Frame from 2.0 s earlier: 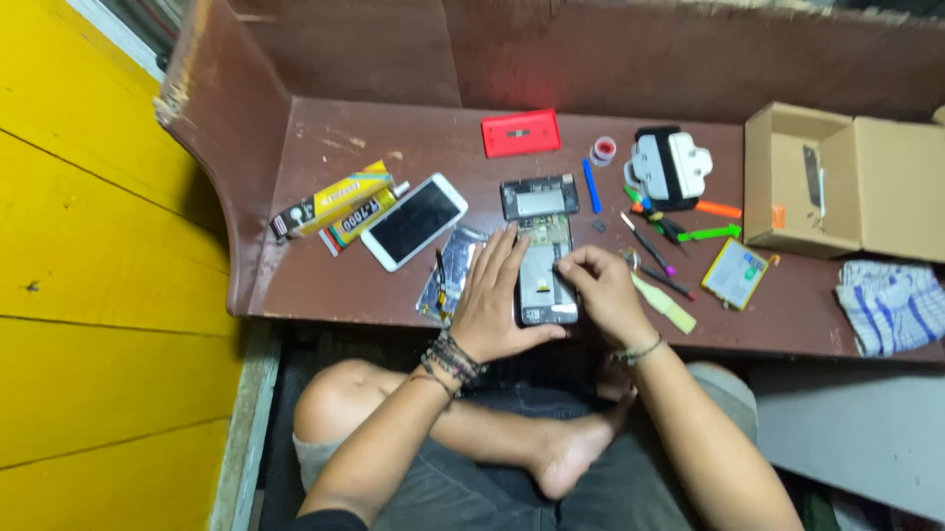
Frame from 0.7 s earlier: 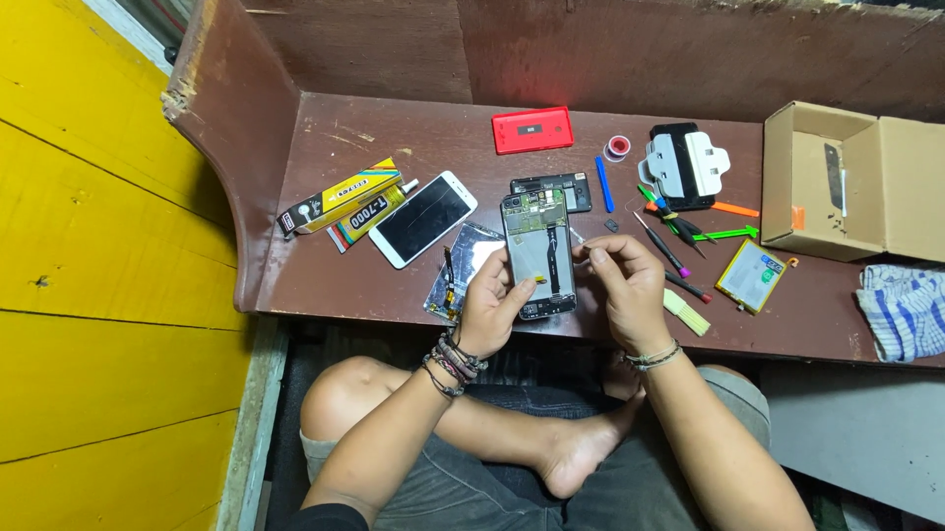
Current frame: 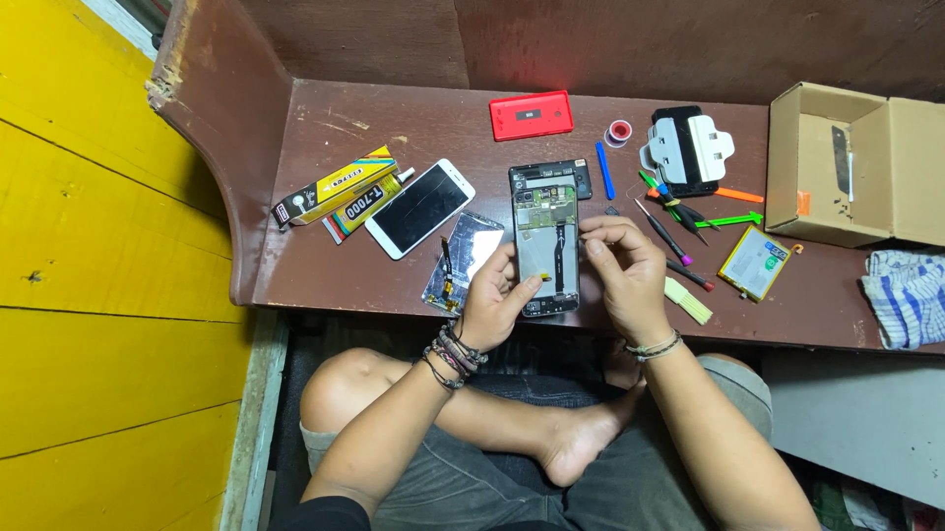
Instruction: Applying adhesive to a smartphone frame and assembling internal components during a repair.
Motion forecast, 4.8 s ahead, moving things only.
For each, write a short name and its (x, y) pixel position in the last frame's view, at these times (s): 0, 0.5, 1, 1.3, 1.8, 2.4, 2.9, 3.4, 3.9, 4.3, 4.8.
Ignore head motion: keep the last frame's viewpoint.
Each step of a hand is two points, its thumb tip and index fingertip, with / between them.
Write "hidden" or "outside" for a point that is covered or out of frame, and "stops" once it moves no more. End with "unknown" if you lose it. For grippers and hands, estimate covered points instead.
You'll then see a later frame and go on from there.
opened smartphone frame with circuit board: (546, 248) (565, 265) (548, 273) (550, 270) (543, 269) (544, 275) (547, 279) (552, 280) (569, 308) (572, 287) (558, 285)
left hand: (537, 279)/(539, 252) (552, 294)/(556, 266) (536, 276)/(541, 266) (537, 271)/(541, 270) (534, 266)/(539, 271) (532, 269)/(536, 271) (532, 273)/(540, 271) (538, 274)/(545, 271) (555, 294)/(567, 290) (511, 288)/(548, 265) (518, 296)/(522, 281)
right hand: (586, 239)/(583, 241) (566, 249)/(563, 245) (555, 264)/(557, 260) (542, 275)/(545, 270) (539, 272)/(542, 271) (579, 267)/(582, 272) (591, 258)/(589, 252) (595, 257)/(576, 252) (607, 257)/(602, 250) (621, 238)/(618, 226) (620, 245)/(618, 237)

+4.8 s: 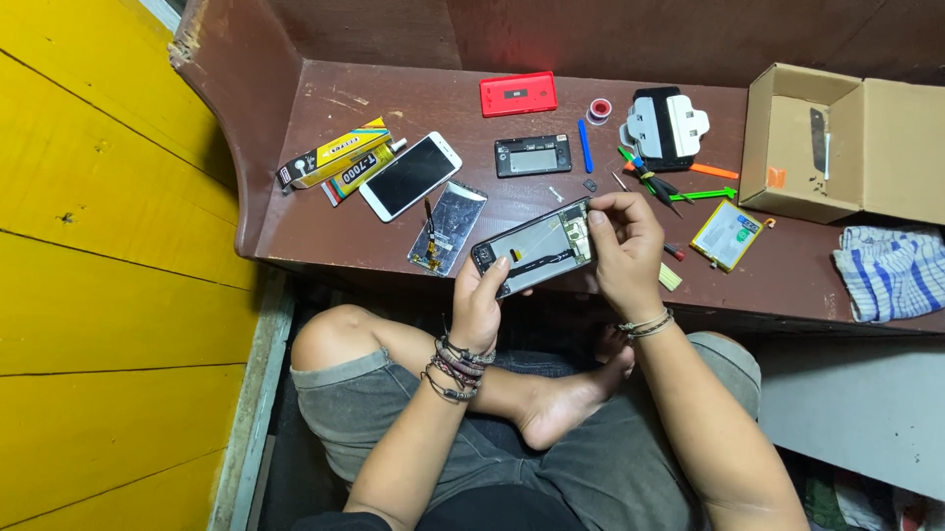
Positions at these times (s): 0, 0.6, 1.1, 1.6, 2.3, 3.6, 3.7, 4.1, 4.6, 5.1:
opened smartphone frame with circuit board: (537, 249) (556, 251) (563, 239) (567, 239) (526, 230) (478, 217) stops
detached display panel with flex cable: (447, 229) (447, 229) (456, 221) (466, 226) (476, 233) hidden hidden hidden hidden hidden
left hand: (502, 259)/(507, 248) (527, 271)/(524, 267) (454, 232)/(427, 208) (476, 262)/(455, 228) (460, 237)/(471, 241) (462, 243)/(456, 249) stops
right hand: (593, 210)/(590, 203) (615, 198)/(614, 193) (625, 191)/(626, 186) (626, 191)/(628, 183) (560, 169)/(559, 160) (494, 152)/(489, 144) (496, 150)/(489, 143) (490, 153)/(486, 145) (497, 151)/(491, 143) (499, 144)/(494, 133)

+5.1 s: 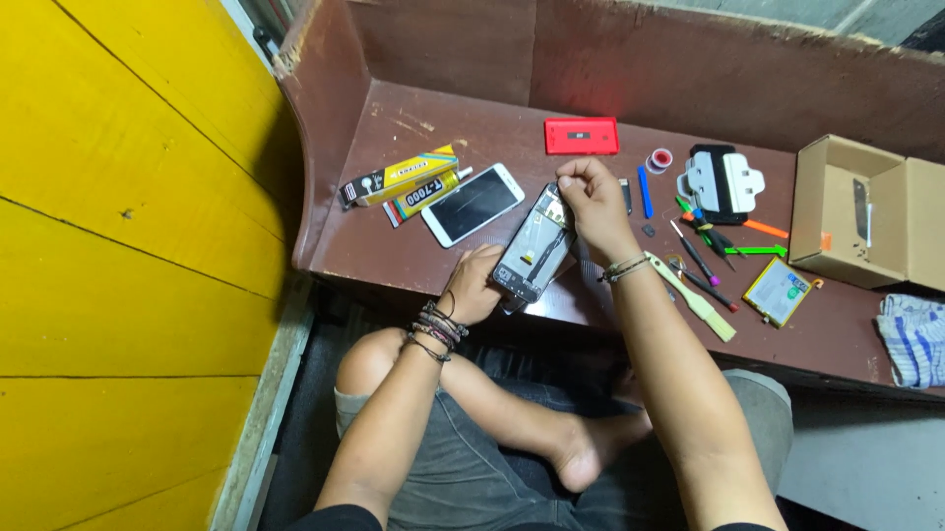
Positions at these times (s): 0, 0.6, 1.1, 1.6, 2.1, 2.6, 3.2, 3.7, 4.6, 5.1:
left hand: (515, 277)/(509, 282) (514, 277)/(509, 282) (481, 253)/(498, 240) (525, 304)/(494, 232) (526, 295)/(503, 245) (526, 292)/(504, 250) (527, 298)/(504, 252) (528, 285)/(521, 246) (520, 257)/(527, 239) (514, 251)/(528, 239)
right hand: (562, 180)/(559, 169) (553, 193)/(550, 183) (559, 205)/(556, 198) (563, 214)/(561, 208) (573, 224)/(567, 219) (593, 236)/(588, 231) (596, 237)/(591, 231) (576, 243)/(570, 239) stops

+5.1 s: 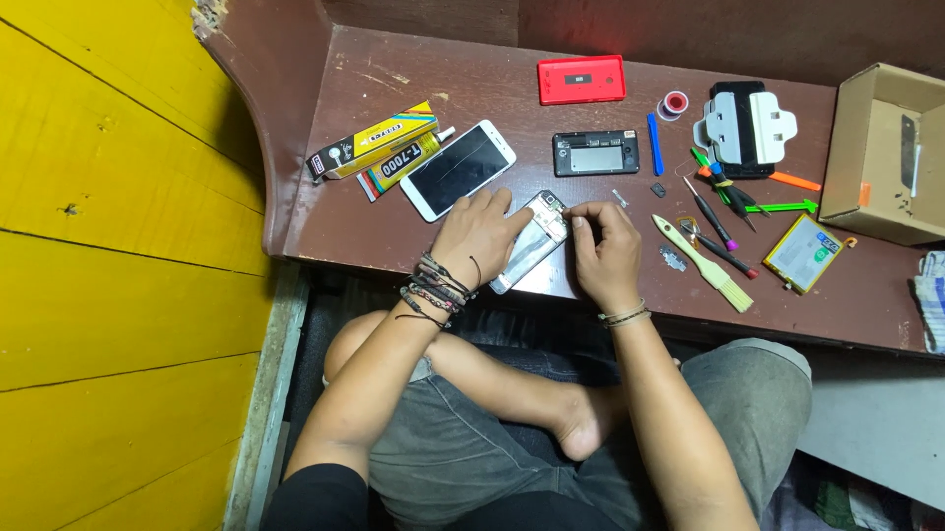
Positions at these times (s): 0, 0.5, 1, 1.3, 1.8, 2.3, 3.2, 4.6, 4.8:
left hand: (511, 228)/(526, 214) (507, 231)/(522, 212) (510, 233)/(524, 219) (519, 236)/(528, 217) (511, 227)/(509, 188) (526, 238)/(524, 214) (540, 274)/(528, 206) (538, 269)/(524, 211) (537, 256)/(517, 201)
right hand: (579, 219)/(572, 217) (580, 220)/(574, 217) (595, 210)/(591, 204) (595, 211)/(591, 205) (595, 239)/(595, 236) (601, 250)/(599, 242) (597, 249)/(598, 245) (623, 256)/(630, 246) (592, 248)/(596, 238)

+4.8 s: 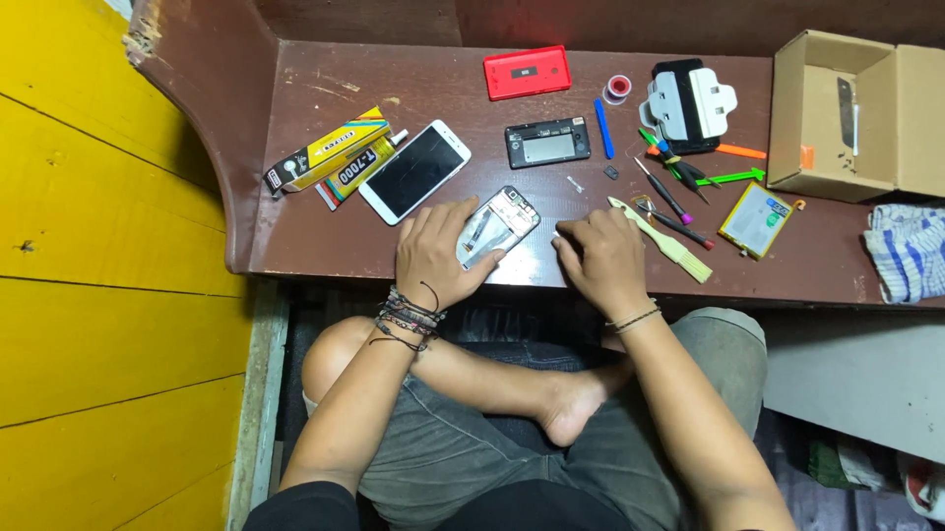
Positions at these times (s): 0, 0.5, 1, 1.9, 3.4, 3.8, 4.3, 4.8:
left hand: (502, 253)/(477, 201) (490, 236)/(484, 221) (505, 248)/(504, 239) (484, 221)/(488, 224) (485, 235)/(491, 218) (489, 228)/(492, 215) (493, 216)/(490, 221) (494, 218)/(494, 218)
right hand: (558, 241)/(561, 231) (541, 239)/(545, 238) (517, 238)/(515, 242) (507, 239)/(509, 233) (507, 228)/(512, 221) (505, 224)/(508, 220) (504, 220)/(504, 216) (508, 217)/(505, 215)

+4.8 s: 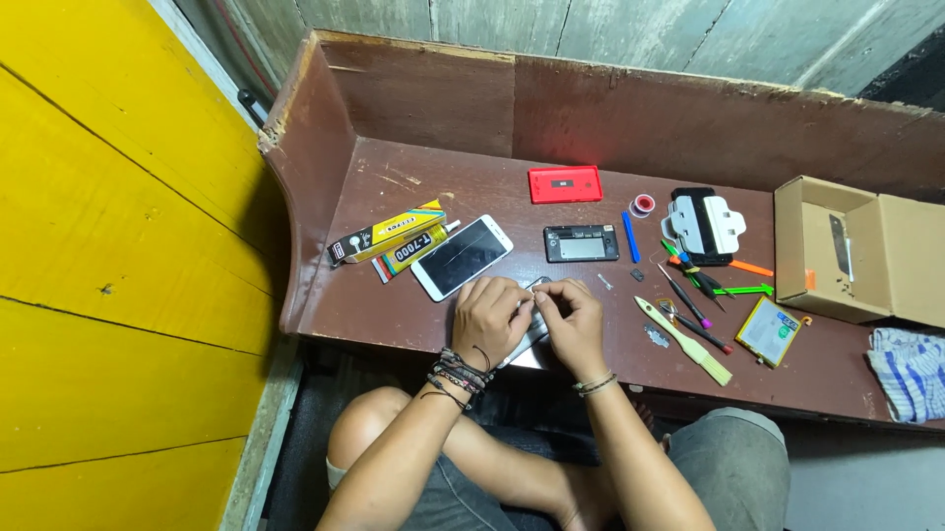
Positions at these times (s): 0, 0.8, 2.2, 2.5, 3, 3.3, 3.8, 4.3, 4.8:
left hand: (529, 297)/(529, 297) (517, 314)/(517, 297) stops

